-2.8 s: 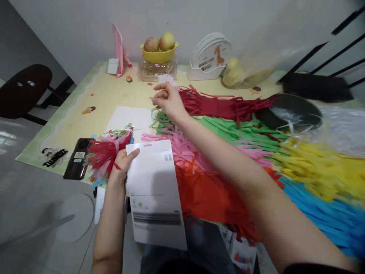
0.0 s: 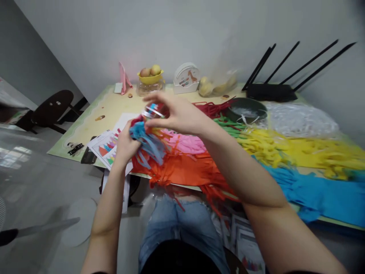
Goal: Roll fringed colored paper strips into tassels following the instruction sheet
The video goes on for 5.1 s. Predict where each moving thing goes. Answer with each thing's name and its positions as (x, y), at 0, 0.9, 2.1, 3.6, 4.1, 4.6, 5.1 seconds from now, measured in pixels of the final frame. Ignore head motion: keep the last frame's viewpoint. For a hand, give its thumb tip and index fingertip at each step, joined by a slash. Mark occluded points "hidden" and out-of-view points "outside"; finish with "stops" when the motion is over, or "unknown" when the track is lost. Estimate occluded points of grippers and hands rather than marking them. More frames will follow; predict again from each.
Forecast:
white packaging bag with tassel garland picture: (108, 148) (113, 148) (116, 151) (128, 157) (118, 157) (126, 149) (162, 132)
bundle of multicolored tassels: (149, 139) (142, 179) (137, 168) hidden hidden hidden hidden
left hand: (146, 134)/(143, 120) (122, 159)/(124, 152) (109, 142)/(108, 141) (117, 147)/(113, 138) (94, 155)/(92, 150) (114, 149)/(117, 143) (141, 146)/(144, 137)
right hand: (145, 125)/(143, 108) (155, 178)/(138, 168) (134, 165)/(132, 162) unknown

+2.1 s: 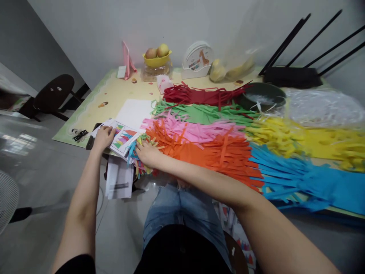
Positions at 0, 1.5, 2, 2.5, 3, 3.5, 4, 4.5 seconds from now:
white packaging bag with tassel garland picture: (120, 139) (132, 145) (122, 144) (131, 135) (173, 114) (220, 172) (199, 147) (202, 153)
bundle of multicolored tassels: (141, 156) hidden hidden hidden hidden hidden (230, 111) (225, 115)
left hand: (113, 129)/(112, 129) (121, 135)/(117, 126) (98, 143)/(96, 137) (119, 136)/(122, 130) (148, 131)/(150, 122) (187, 168)/(177, 158) (190, 156)/(175, 143) (188, 168)/(176, 154)

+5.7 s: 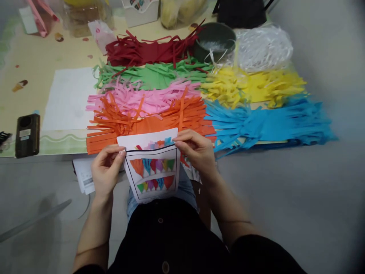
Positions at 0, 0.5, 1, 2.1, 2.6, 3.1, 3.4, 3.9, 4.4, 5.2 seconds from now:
white packaging bag with tassel garland picture: (152, 167) (152, 169) (151, 170) (155, 176) (155, 179) (156, 180) (156, 183) (152, 183) (93, 195) (81, 167)
left hand: (124, 151)/(123, 149) (128, 152)/(124, 148) (137, 149)/(134, 148) (142, 153)/(151, 146) (141, 157)/(153, 147) (139, 162)/(155, 150) (138, 169)/(155, 156) (137, 162)/(141, 156) (83, 173)/(82, 173) (78, 142)/(78, 144)
right hand: (173, 142)/(174, 143) (170, 146)/(172, 142) (171, 144)/(165, 142) (168, 148)/(156, 147) (171, 153)/(157, 151) (172, 156)/(156, 153) (174, 160)/(157, 158) (157, 159)/(145, 155) (96, 152)/(97, 154) (88, 126)/(78, 125)

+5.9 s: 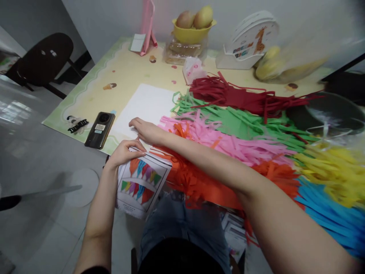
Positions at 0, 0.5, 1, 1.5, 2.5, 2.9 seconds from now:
white packaging bag with tassel garland picture: (141, 183) (141, 183) (141, 184) (145, 179) outside outside
left hand: (146, 154)/(144, 153) (146, 155)/(144, 154) (146, 154)/(143, 153) (136, 147)/(134, 145) (231, 234)/(232, 232) (228, 233)/(230, 234)
right hand: (139, 132)/(129, 129) (127, 129)/(120, 128) (126, 130)/(121, 131) (141, 114)/(142, 99) (266, 249)/(286, 234) (260, 246)/(279, 233)

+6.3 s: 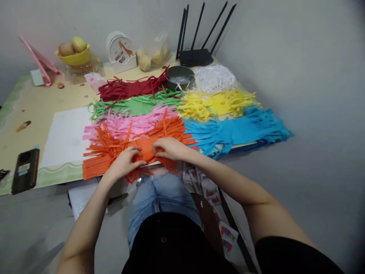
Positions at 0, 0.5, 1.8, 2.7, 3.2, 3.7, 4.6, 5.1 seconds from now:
orange fringed paper sheet: (145, 149) (146, 150) (147, 148) (121, 150) hidden hidden (139, 120) (126, 124)
left hand: (146, 162)/(144, 157) (147, 162)/(144, 158) (139, 154)/(141, 153) (102, 156)/(97, 155) unknown
right hand: (157, 155)/(155, 155) (157, 155)/(155, 153) (146, 172)/(146, 167) (127, 176)/(122, 161) (125, 180)/(124, 158) (175, 121)/(169, 112) (144, 102)/(138, 101) (152, 112)/(144, 110)

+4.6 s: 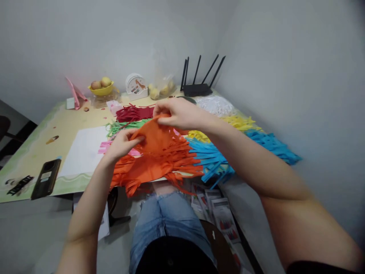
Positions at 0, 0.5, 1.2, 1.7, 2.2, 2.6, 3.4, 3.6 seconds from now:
orange fringed paper sheet: (153, 136) (143, 139) (143, 137) (143, 134) (147, 138) (145, 140) (148, 140) (146, 142)
left hand: (146, 138)/(146, 140) (126, 141)/(130, 132) (133, 144)/(128, 138) (134, 140)/(131, 141) (128, 145)/(131, 144) (136, 147)/(129, 142) (132, 147)/(133, 147) (135, 146)/(131, 152)
right hand: (157, 124)/(153, 122) (163, 131)/(157, 129) (158, 137)/(157, 134) (155, 134)/(156, 135) (165, 137)/(162, 136) (159, 139)/(161, 141) stops

